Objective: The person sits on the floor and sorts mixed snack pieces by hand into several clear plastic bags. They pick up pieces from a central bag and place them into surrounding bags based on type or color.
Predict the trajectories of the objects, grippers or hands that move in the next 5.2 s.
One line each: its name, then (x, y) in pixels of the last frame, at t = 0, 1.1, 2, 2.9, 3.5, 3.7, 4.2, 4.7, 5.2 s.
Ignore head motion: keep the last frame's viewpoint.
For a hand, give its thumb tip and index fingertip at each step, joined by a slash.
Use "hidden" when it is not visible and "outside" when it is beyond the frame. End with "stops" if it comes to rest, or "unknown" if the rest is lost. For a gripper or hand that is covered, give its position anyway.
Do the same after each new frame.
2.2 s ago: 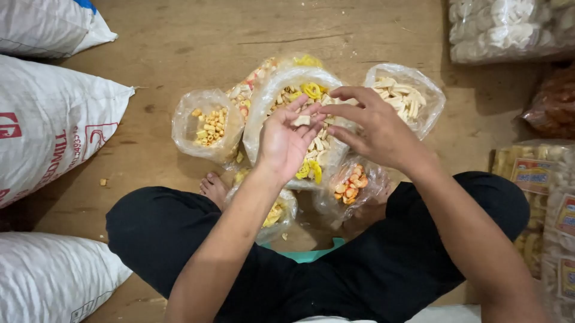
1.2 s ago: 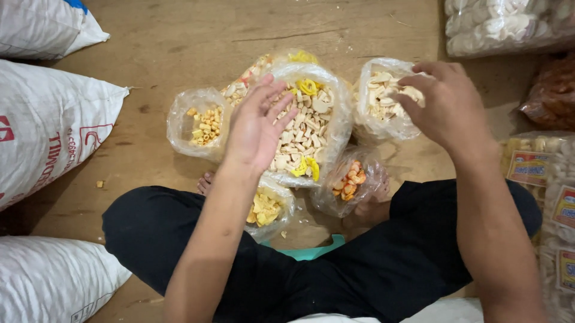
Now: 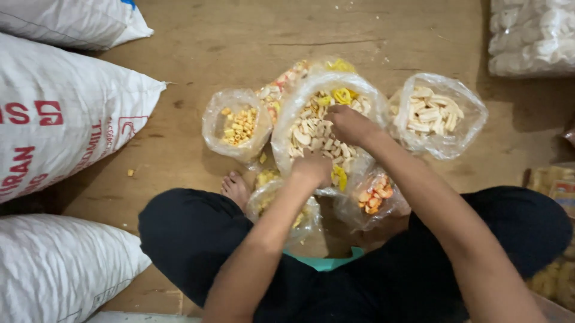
handful of small ring snacks: hidden hidden (307, 149) (311, 150) (312, 155) (316, 158) hidden hidden hidden
left hand: (328, 178)/(326, 167) (324, 158)/(323, 154) (297, 132)/(311, 136) (299, 134)/(313, 139) (303, 139)/(318, 143) (313, 139)/(321, 146) (317, 159)/(319, 165) (319, 170)/(317, 174) (325, 148)/(325, 150)
right hand: (331, 128)/(325, 120) (297, 107)/(307, 104) (327, 130)/(321, 118) (306, 101)/(323, 102) (315, 117)/(309, 109) (310, 114)/(319, 112) (311, 115)/(318, 113) (320, 116)/(322, 116) (315, 120)/(314, 113)

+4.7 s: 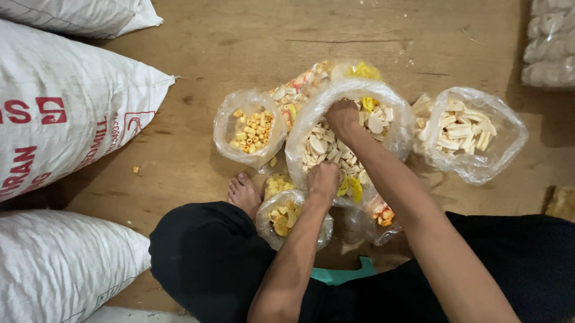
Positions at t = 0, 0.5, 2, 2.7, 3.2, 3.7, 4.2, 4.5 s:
handful of small ring snacks: hidden hidden (349, 176) (361, 184) (343, 177) (320, 168) (292, 157) (342, 176)
left hand: (334, 178)/(332, 182) (343, 157)/(342, 159) (346, 150)/(364, 165) (360, 157)/(384, 166) (370, 155)/(382, 159) (369, 166)/(375, 170) (298, 126)/(315, 139) (333, 140)/(367, 152)
right hand: (337, 119)/(339, 119) (334, 126)/(332, 117) (396, 172)/(387, 153) (409, 173)/(399, 160) (406, 177)/(410, 160) (377, 180)/(372, 148) (380, 171)/(376, 152) (369, 189)/(359, 172)

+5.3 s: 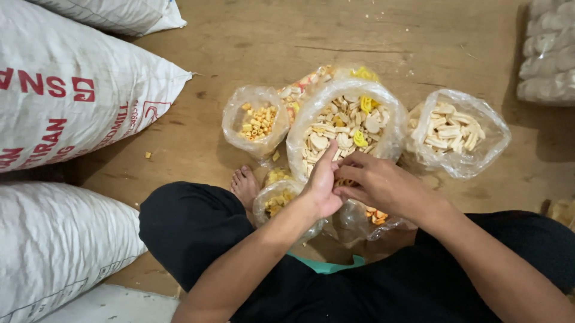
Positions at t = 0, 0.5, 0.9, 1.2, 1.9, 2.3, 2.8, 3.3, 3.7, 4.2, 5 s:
handful of small ring snacks: (342, 182) (344, 163) (260, 121) hidden hidden hidden hidden hidden hidden hidden hidden
small pale yellow tube snack: hidden (356, 156) (370, 153) (367, 145) hidden hidden hidden hidden hidden hidden hidden
left hand: (331, 143)/(358, 164) (344, 136)/(362, 147) (264, 99)/(277, 96) (237, 108)/(237, 102) (272, 116)/(268, 99) (293, 169)/(281, 135) (296, 171)/(286, 140) (326, 191)/(324, 153) (323, 181)/(334, 160) (330, 174)/(337, 150) (326, 170)/(330, 171)
right hand: (338, 195)/(340, 184) (358, 167)/(356, 155) (368, 164)/(369, 150) (367, 158)/(368, 144) (353, 138)/(354, 113) (356, 183)/(347, 179) (347, 189)/(338, 184) (334, 159)/(328, 155) (331, 118)/(327, 114) (340, 121)/(340, 120) (329, 166)/(335, 151)

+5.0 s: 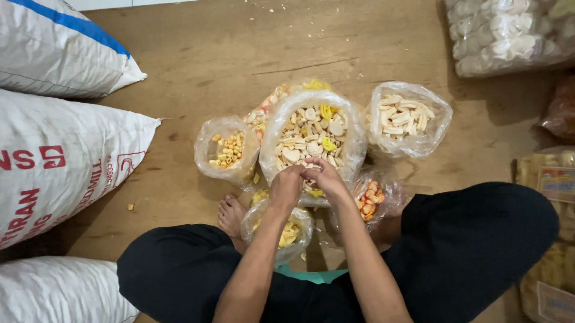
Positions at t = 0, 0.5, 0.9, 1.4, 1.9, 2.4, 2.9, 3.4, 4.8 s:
left hand: (302, 179)/(307, 179) (299, 178)/(299, 169) (301, 182)/(301, 182) (299, 181)/(301, 180) (297, 168)/(302, 171) (294, 177)/(293, 170) (299, 178)/(299, 171) stops
right hand: (303, 174)/(305, 159) (281, 139)/(279, 135) (265, 145)/(265, 141) (280, 150)/(282, 146) (297, 148)/(295, 143) (329, 180)/(315, 166) (289, 154)/(288, 151) (289, 149)/(295, 149) (277, 152)/(282, 151)

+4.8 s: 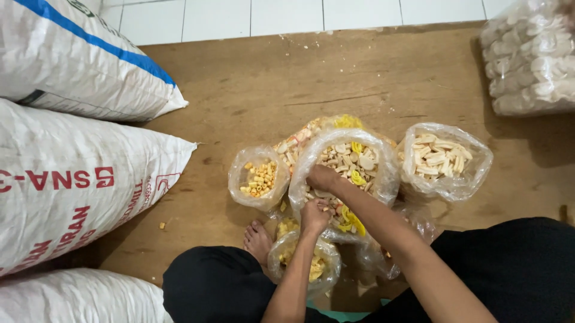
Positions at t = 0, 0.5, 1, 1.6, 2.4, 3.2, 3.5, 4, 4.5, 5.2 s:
few yellow tube snacks: hidden hidden hidden (353, 182) (342, 190) (349, 184) (348, 189) (353, 184) (346, 182) (301, 187)
left hand: (328, 211)/(328, 203) (330, 210)/(328, 200) (319, 179)/(320, 153) (291, 179)/(297, 147) (333, 195)/(333, 183) (336, 192)/(339, 169) (347, 196)/(346, 185) (301, 190)/(297, 176) (346, 195)/(344, 165) (293, 195)/(297, 187)
right hand: (304, 180)/(309, 179) (320, 177)/(319, 174) (371, 176)/(364, 164) (362, 190)/(354, 179) (344, 186)/(332, 184) (353, 181)/(341, 172) (351, 187)/(340, 175) (356, 179)/(344, 169) (351, 184)/(342, 169) (343, 201)/(334, 189)

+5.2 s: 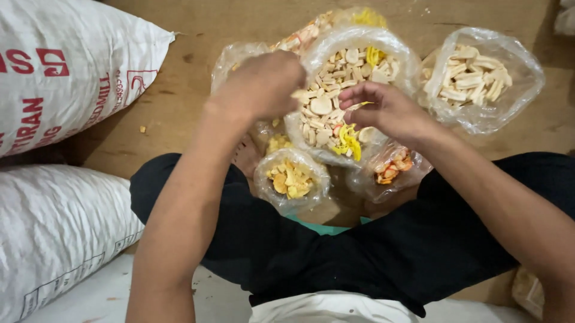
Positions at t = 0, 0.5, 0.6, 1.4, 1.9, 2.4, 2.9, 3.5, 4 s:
left hand: (288, 104)/(295, 94) (282, 122)/(279, 105) (289, 125)/(285, 107) (300, 127)/(298, 100) (299, 112)/(302, 101) (339, 144)/(325, 145) (324, 133)/(316, 139) (332, 135)/(333, 138) (330, 135)/(327, 141)
right hand: (349, 118)/(340, 102) (359, 149)/(338, 138) (360, 149)/(343, 140) (347, 119)/(338, 110) (297, 87)/(297, 78) (300, 84)/(300, 77) (312, 77)/(312, 71) (337, 137)/(326, 117) (300, 86)/(297, 78)

